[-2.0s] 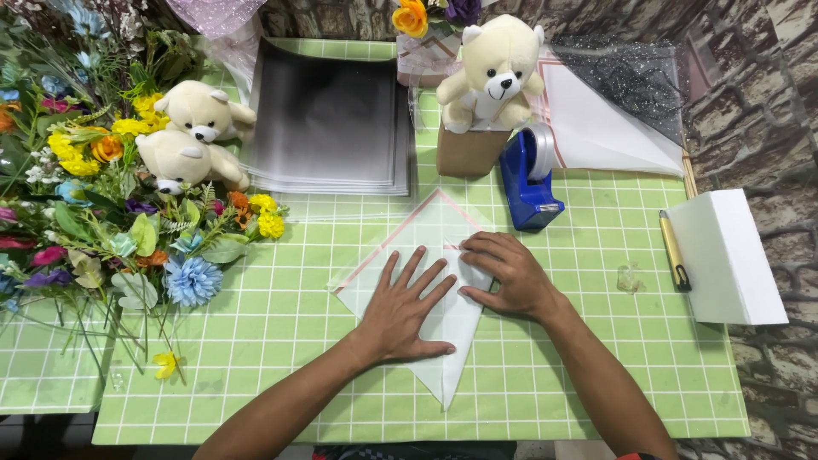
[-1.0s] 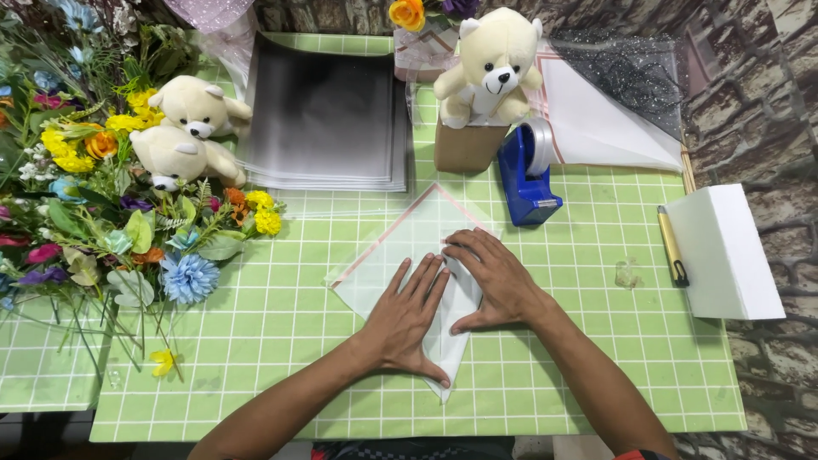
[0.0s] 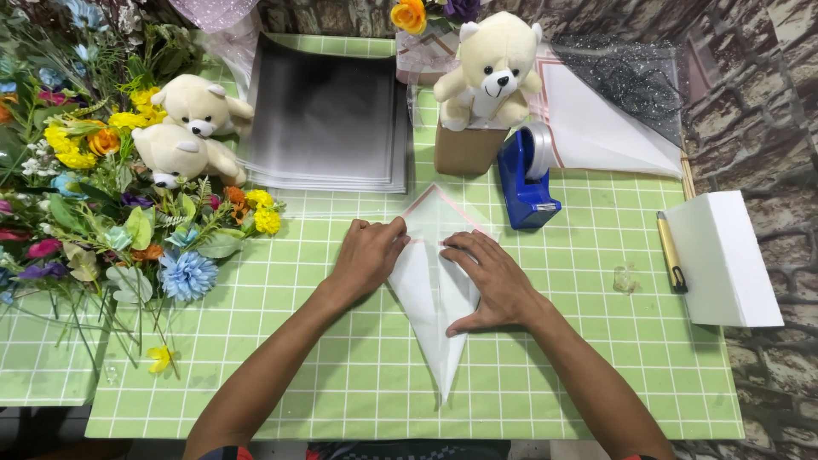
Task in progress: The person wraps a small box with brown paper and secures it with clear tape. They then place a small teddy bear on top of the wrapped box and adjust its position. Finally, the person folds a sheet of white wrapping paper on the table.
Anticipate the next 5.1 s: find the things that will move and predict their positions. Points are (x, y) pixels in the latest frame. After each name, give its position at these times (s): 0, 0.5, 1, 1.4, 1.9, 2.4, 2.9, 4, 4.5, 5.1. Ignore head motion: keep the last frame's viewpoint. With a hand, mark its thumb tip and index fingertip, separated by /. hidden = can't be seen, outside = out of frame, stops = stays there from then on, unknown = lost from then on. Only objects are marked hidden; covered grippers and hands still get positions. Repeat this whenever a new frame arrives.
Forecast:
left hand: (406, 241)/(402, 239) (425, 264)/(414, 254) (447, 327)/(431, 258) (449, 320)/(439, 255) (448, 303)/(444, 254) (428, 289)/(417, 274) (438, 308)/(444, 270) (434, 312)/(437, 262) (430, 313)/(431, 263) (438, 330)/(426, 263)
right hand: (445, 341)/(441, 256) (445, 340)/(441, 256) (443, 340)/(440, 254) (440, 341)/(443, 256) (443, 340)/(445, 258) (442, 338)/(445, 256) (441, 325)/(449, 258) (438, 312)/(433, 254) stops

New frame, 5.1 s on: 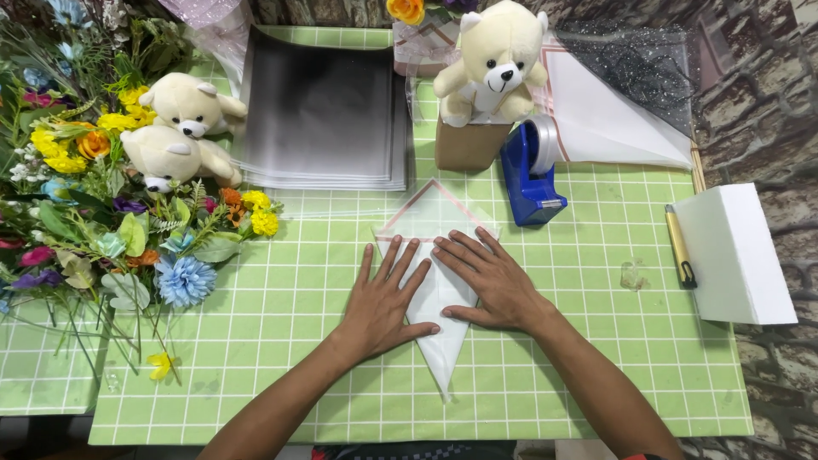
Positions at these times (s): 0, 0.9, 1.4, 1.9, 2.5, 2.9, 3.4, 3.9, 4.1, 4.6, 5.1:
left hand: (442, 332)/(429, 263) (426, 382)/(431, 377) (416, 408)/(435, 395) (427, 377)/(438, 365) (426, 315)/(412, 251) (436, 315)/(428, 264) (435, 314)/(432, 256) (437, 316)/(439, 257) (437, 315)/(440, 257) (441, 317)/(445, 260) (439, 322)/(444, 264)
right hand: (441, 313)/(430, 250) (440, 316)/(428, 256) (440, 317)/(428, 257) (440, 317)/(427, 258) (439, 319)/(427, 259) (439, 317)/(430, 258) (438, 319)/(443, 262) (438, 318)/(444, 259) (440, 316)/(443, 258) (443, 315)/(447, 262) (442, 314)/(448, 268)

